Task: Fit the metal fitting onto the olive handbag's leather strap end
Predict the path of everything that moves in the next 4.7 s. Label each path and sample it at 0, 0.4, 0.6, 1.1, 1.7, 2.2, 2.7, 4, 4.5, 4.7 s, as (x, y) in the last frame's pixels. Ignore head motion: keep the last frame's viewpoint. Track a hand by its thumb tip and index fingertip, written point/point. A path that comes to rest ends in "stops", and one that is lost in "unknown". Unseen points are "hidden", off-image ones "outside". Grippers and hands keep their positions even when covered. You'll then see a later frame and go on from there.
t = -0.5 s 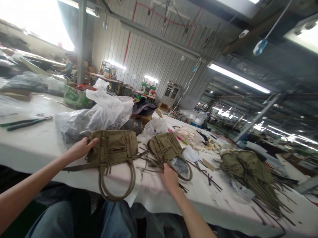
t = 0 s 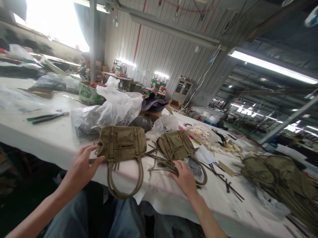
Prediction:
bundle of olive leather straps: (169, 167) (165, 164) (152, 160) stops
thin olive leather strap: hidden hidden hidden hidden (156, 149) (99, 180) (101, 178) (98, 173) stops
left hand: (101, 156)/(97, 148) (116, 193)/(122, 184) (124, 203)/(122, 201) (119, 204)/(126, 195) (84, 179)/(83, 175) (85, 172)/(90, 173) (89, 168)/(91, 171) (89, 168)/(92, 173) (87, 170)/(89, 175) (85, 169)/(91, 173)
right hand: (170, 171)/(172, 162) (174, 169)/(173, 171) (187, 156)/(187, 156) (140, 165)/(142, 168) (153, 147)/(155, 147) (103, 187)/(101, 188) (107, 181)/(106, 176) (104, 177)/(102, 176) (102, 177)/(100, 173) (99, 178)/(97, 173)

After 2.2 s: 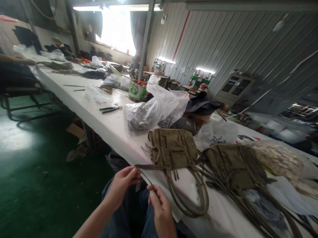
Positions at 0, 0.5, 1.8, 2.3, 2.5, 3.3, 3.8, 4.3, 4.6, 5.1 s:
thin olive leather strap: (147, 180) (149, 178) (146, 172) (145, 171) (145, 172) (144, 170) (142, 174) (139, 172) (141, 175) (138, 178)
small metal fitting: hidden hidden (141, 167) (140, 168) (141, 170) (141, 168) (140, 174) stops
left hand: (137, 168)/(139, 168) (140, 165)/(139, 167) (141, 165)/(141, 170) (139, 166)/(139, 170) (137, 165)/(140, 169) (140, 164)/(140, 172) (142, 179)/(139, 178) (136, 172)/(137, 177) (139, 173)/(137, 181) (136, 172)/(135, 180)
right hand: (151, 190)/(148, 188) (155, 185)/(152, 177) (151, 178)/(148, 175) (149, 177)/(147, 172) (147, 178)/(145, 171) (144, 172)/(142, 167) (143, 175)/(139, 169) (141, 172)/(139, 167) (142, 175)/(139, 169) (141, 171)/(139, 168)

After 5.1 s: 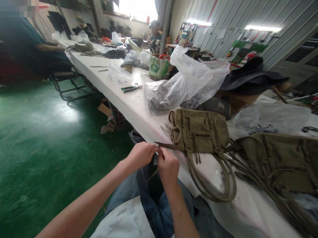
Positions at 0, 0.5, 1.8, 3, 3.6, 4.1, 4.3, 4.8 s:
thin olive leather strap: (158, 155) (159, 158) (159, 165) (156, 160) (158, 165) stops
small metal fitting: (157, 151) (157, 160) (159, 158) hidden hidden (160, 159) (158, 156) (161, 159)
left hand: (156, 149)/(154, 156) (157, 163)/(157, 169) (161, 170)/(164, 171) (151, 165)/(157, 162) (159, 167)/(160, 166) (157, 170)/(160, 168) (154, 168)/(157, 168) (149, 162)/(151, 163)
right hand: (160, 150)/(158, 146) (160, 164)/(156, 165) (163, 171)/(160, 167) (162, 162)/(155, 162) (161, 163)/(156, 164) (158, 166)/(156, 170) (156, 164)/(154, 163) (158, 167)/(158, 171)

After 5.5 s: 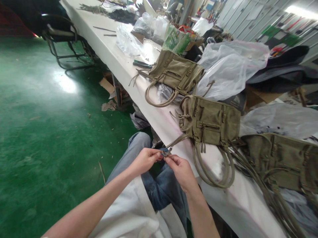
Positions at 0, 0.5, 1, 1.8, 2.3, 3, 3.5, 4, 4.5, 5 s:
thin olive leather strap: (166, 155) (169, 158) (171, 161) (170, 157) (168, 156) (166, 158) (167, 161) (170, 165) (167, 167) (167, 166)
small metal fitting: (170, 149) (171, 154) (173, 155) (172, 153) (172, 151) (170, 152) (169, 154) (173, 158) (171, 158) (171, 156)
left hand: (163, 154)/(166, 159) (171, 157)/(170, 160) (174, 162)/(174, 165) (173, 163)/(167, 167) (168, 170)/(167, 168) (164, 173)/(161, 169) (166, 177)/(164, 173) (170, 175)/(166, 179) (166, 178)/(164, 177) (166, 177)/(162, 178)
right hand: (166, 157)/(164, 160) (166, 162)/(164, 164) (169, 162)/(166, 165) (167, 155)/(167, 149) (184, 148)/(170, 144) (178, 153)/(162, 156) (171, 157)/(167, 154) (174, 149)/(170, 152) (170, 161)/(167, 155) (174, 155)/(169, 154)

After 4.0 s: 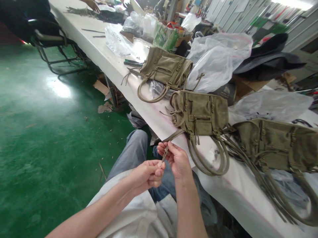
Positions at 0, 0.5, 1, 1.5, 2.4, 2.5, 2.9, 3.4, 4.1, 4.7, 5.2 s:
thin olive leather strap: (164, 155) (162, 157) (162, 156) (160, 157) (165, 148) (167, 148) (166, 147) (167, 145) (170, 146) (170, 149) (172, 149)
small metal fitting: (167, 149) (165, 148) (165, 148) (163, 148) (167, 144) (168, 144) (167, 143) (167, 142) (168, 144) (171, 146) hidden
left hand: (164, 164)/(161, 168) (161, 167)/(159, 167) (161, 167)/(158, 168) (161, 165)/(156, 169) (167, 150)/(167, 154) (169, 148)/(166, 155) (169, 146)/(167, 152) (167, 147)/(166, 151) (167, 148)/(167, 145) (168, 148)/(170, 148) (166, 147)/(170, 148)
right hand: (167, 140)/(164, 144) (164, 151)/(162, 147) (168, 145)/(164, 146) (164, 147)/(163, 145) (164, 147)/(166, 146) (165, 148)/(167, 147) (172, 155)/(172, 154) (174, 151)/(171, 148) (174, 151)/(172, 144) (175, 151)/(171, 148) (172, 151)/(169, 149)

